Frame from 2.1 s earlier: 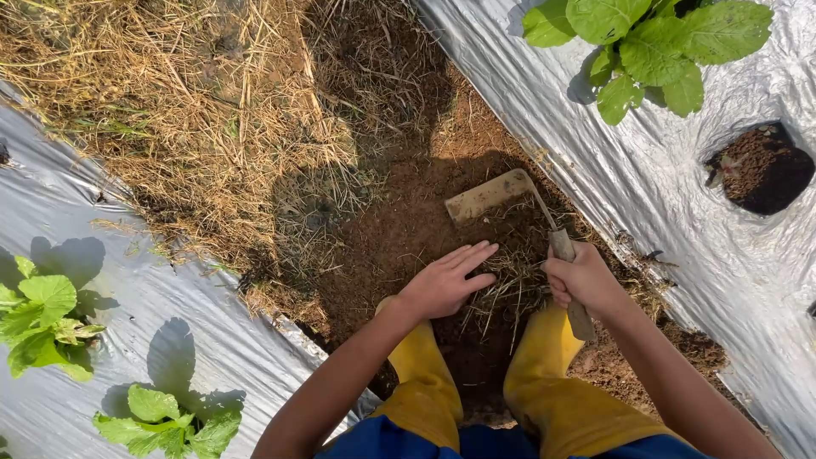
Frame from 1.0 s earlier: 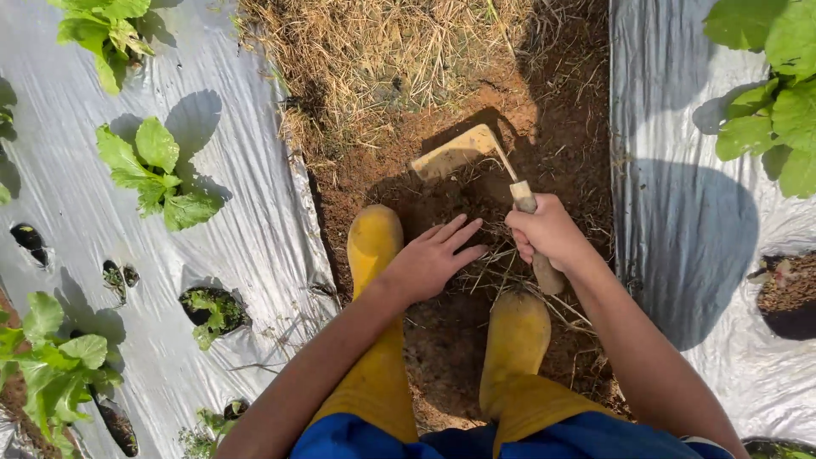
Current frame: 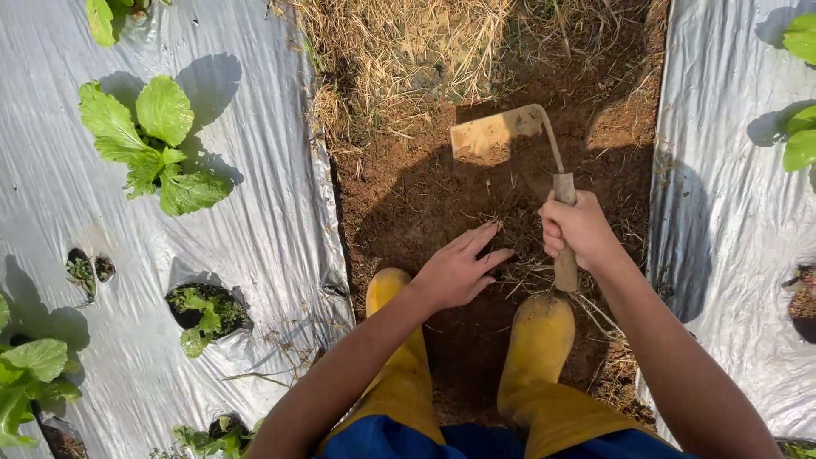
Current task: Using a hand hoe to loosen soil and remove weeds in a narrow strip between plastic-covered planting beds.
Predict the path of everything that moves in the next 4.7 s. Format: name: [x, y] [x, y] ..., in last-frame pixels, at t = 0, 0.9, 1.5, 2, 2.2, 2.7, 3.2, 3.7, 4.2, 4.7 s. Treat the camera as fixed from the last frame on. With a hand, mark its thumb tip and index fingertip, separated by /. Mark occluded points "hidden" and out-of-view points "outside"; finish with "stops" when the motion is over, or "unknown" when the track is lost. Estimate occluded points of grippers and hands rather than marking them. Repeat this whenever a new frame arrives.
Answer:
hand hoe with wooden handle: [556, 153] [568, 243] [655, 229] [629, 281] [632, 264] [609, 255] [563, 251] [555, 203] [626, 273] [537, 188]
left hand: [495, 278]/[510, 253] [514, 277]/[544, 258] [516, 280]/[539, 257] [543, 304]/[596, 281] [541, 306]/[583, 282] [543, 304]/[578, 285] [533, 292]/[560, 300] [480, 297]/[491, 263] [525, 309]/[545, 286] [514, 317]/[530, 312]
right hand: [542, 212]/[550, 227] [552, 299]/[555, 303] [611, 275]/[618, 283] [588, 325]/[594, 332] [605, 312]/[607, 321] [581, 305]/[587, 316] [559, 305]/[568, 318] [545, 262]/[558, 275] [594, 320]/[598, 330] [543, 251]/[547, 262]

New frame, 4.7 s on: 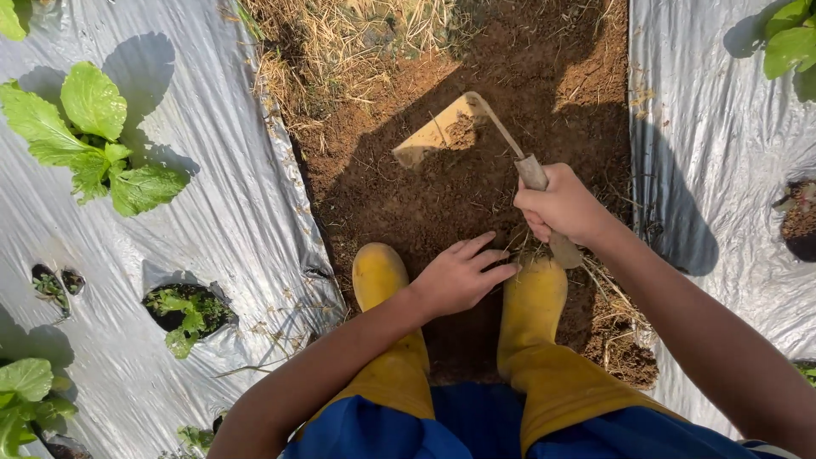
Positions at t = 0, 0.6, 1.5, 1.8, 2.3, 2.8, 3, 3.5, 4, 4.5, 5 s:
hand hoe with wooden handle: [506, 138] [548, 177] [611, 160] [611, 204] [489, 218] [546, 203] [579, 208] [627, 244] [638, 201] [618, 209] [618, 201]
left hand: [500, 277]/[515, 269] [497, 274]/[510, 260] [534, 249]/[558, 202] [529, 246]/[557, 208] [493, 243]/[496, 232] [516, 269]/[519, 254] [509, 268]/[525, 251] [546, 253]/[581, 235] [540, 264]/[568, 247] [523, 271]/[548, 255] [508, 263]/[529, 243]
right hand: [520, 204]/[525, 215] [572, 229]/[586, 241] [575, 219]/[579, 234] [577, 256]/[583, 267] [493, 248]/[510, 254] [569, 255]/[584, 267] [582, 268]/[588, 283] [580, 290]/[584, 298] [589, 257]/[597, 272] [585, 264]/[587, 279] [574, 256]/[576, 268]

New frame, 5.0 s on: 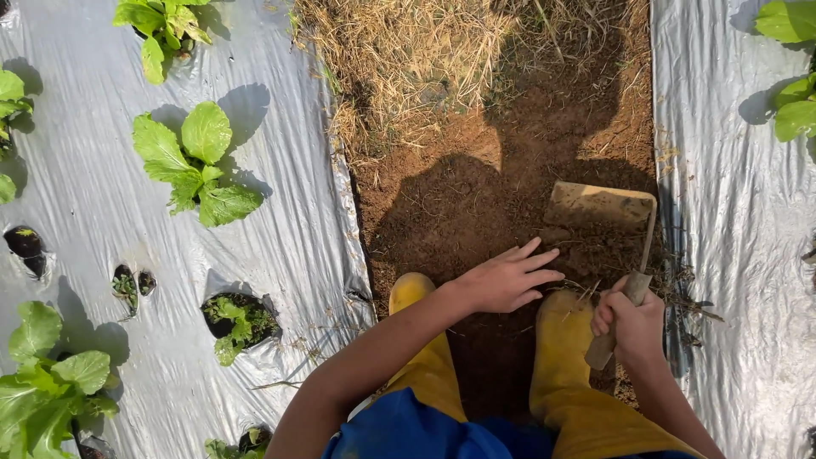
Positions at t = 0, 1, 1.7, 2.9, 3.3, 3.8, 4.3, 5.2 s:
hand hoe with wooden handle: [648, 242] [591, 224] [482, 159] [524, 74] [475, 94] [483, 93] [490, 65] [497, 68]
left hand: [541, 296]/[561, 277] [517, 245]/[520, 236] [454, 223]/[451, 196] [417, 176]/[420, 146] [417, 183]/[419, 155] [413, 167]/[412, 146] [414, 173]/[421, 144] [416, 170]/[421, 148]
right hand: [606, 292]/[608, 304] [569, 249]/[580, 256] [475, 190]/[479, 198] [512, 113]/[506, 130] [467, 131]/[463, 149] [466, 133]/[461, 142] [466, 113]/[460, 127] [470, 114]/[466, 121]

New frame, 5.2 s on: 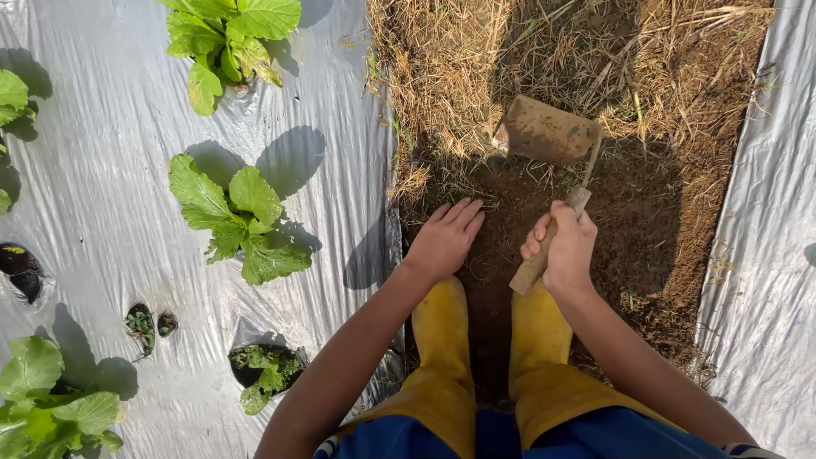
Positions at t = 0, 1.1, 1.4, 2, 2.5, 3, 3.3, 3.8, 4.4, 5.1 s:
hand hoe with wooden handle: [590, 166] [549, 178] [552, 178] [560, 171] [560, 177] [562, 180] [530, 210] [514, 210] [549, 180] [495, 214]
left hand: [473, 236]/[481, 215] [466, 234]/[477, 219] [464, 231]/[476, 215] [460, 238]/[478, 225] [457, 248]/[475, 239] [458, 253]/[472, 250] [463, 254]/[470, 252] [465, 259]/[470, 255] [460, 257]/[467, 256] [469, 268]/[481, 264]
right hand: [552, 205]/[543, 207] [521, 218]/[512, 223] [529, 218]/[519, 222] [535, 213]/[527, 217] [536, 219]/[527, 226] [543, 226]/[533, 233] [518, 254]/[511, 261] [509, 255]/[498, 259] [526, 228]/[522, 233] [493, 260]/[486, 274]

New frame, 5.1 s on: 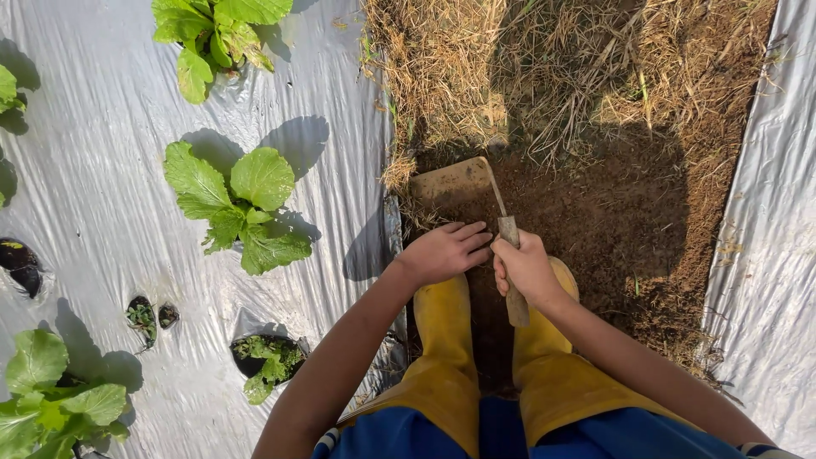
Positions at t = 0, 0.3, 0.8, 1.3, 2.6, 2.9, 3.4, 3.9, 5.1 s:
hand hoe with wooden handle: [498, 198] [534, 160] [532, 170] [531, 179] [546, 169] [539, 172] [556, 166] [548, 160] [510, 152]
left hand: [473, 254]/[485, 250] [478, 257]/[490, 248] [472, 256]/[482, 250] [471, 252]/[478, 248] [465, 243]/[472, 236] [461, 241]/[468, 235] [454, 238]/[462, 232] [457, 241]/[462, 238] [428, 191]/[413, 196]
right hand: [497, 245]/[489, 260] [520, 215]/[512, 222] [520, 223]/[515, 236] [519, 229]/[515, 239] [526, 224]/[520, 226] [526, 226]/[518, 229] [534, 217]/[530, 222] [525, 216]/[520, 219] [496, 205]/[488, 210]

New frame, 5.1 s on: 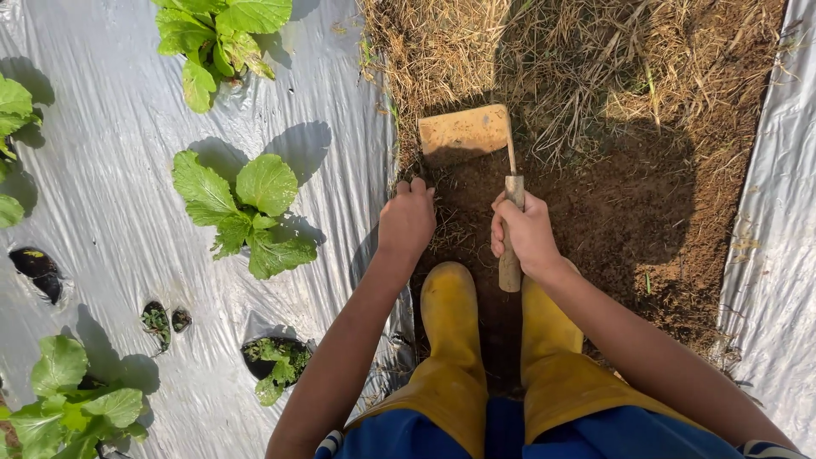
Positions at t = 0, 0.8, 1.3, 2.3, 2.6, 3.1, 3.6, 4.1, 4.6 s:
hand hoe with wooden handle: [511, 150] [535, 138] [506, 151] [510, 146] [489, 166] [488, 172] [497, 169] [486, 172] [489, 170]
small tuft of dry grass and weeds: [416, 181] [423, 181] [423, 182] [427, 204] [427, 206] [428, 207] [438, 219] [439, 213] [443, 211]
left hand: [431, 192]/[416, 197] [433, 203]/[422, 200] [434, 207]/[424, 205] [450, 230]/[440, 215] [452, 233]/[441, 215] [448, 237]/[442, 221] [427, 216]/[396, 225] [434, 234]/[422, 227] [433, 227]/[423, 230]
right hand: [499, 205]/[490, 210] [509, 192]/[507, 196] [492, 206]/[490, 210] [500, 202]/[498, 206] [497, 219]/[494, 229] [494, 223]/[491, 237] [501, 221]/[501, 231] [498, 225]/[492, 233] [499, 222]/[494, 229]

